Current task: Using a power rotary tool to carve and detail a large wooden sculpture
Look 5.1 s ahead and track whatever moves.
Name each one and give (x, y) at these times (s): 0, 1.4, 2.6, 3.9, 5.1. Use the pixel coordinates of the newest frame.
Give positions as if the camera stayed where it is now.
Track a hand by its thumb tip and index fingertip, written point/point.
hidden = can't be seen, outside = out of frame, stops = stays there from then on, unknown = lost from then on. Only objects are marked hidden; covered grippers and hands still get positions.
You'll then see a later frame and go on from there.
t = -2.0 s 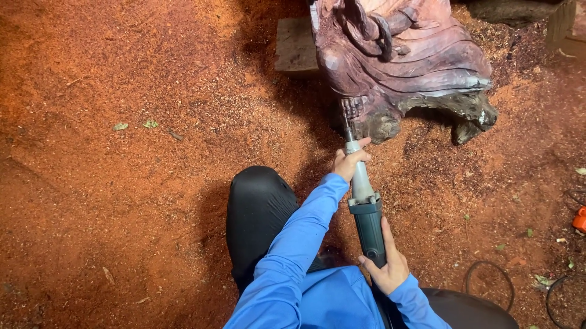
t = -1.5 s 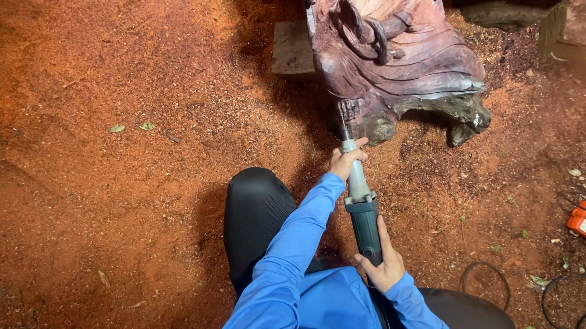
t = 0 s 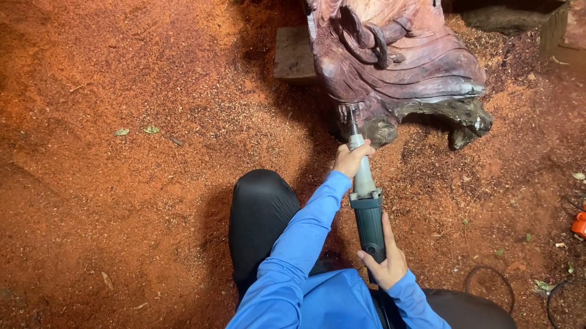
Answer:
green and grey rotary grinder: (365, 200) (371, 207) (373, 211) (379, 213) (374, 211)
left hand: (372, 151)/(368, 146) (374, 159)/(372, 144) (372, 163)/(371, 144) (384, 164)/(379, 147) (373, 167)/(377, 151)
right hand: (360, 251)/(387, 213) (367, 259)/(391, 220) (371, 264)/(393, 223) (378, 264)/(400, 220) (377, 259)/(400, 215)

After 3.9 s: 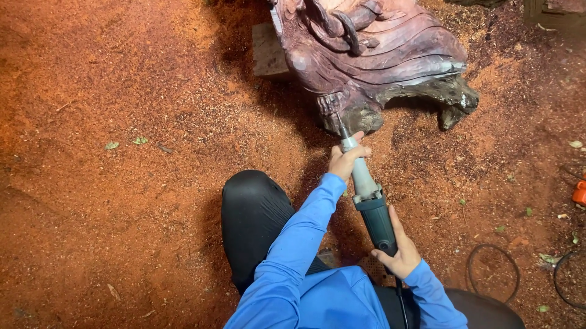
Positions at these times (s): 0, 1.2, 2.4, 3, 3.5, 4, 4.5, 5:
left hand: (369, 152)/(364, 135) (359, 155)/(363, 139) (354, 151)/(357, 136) stops

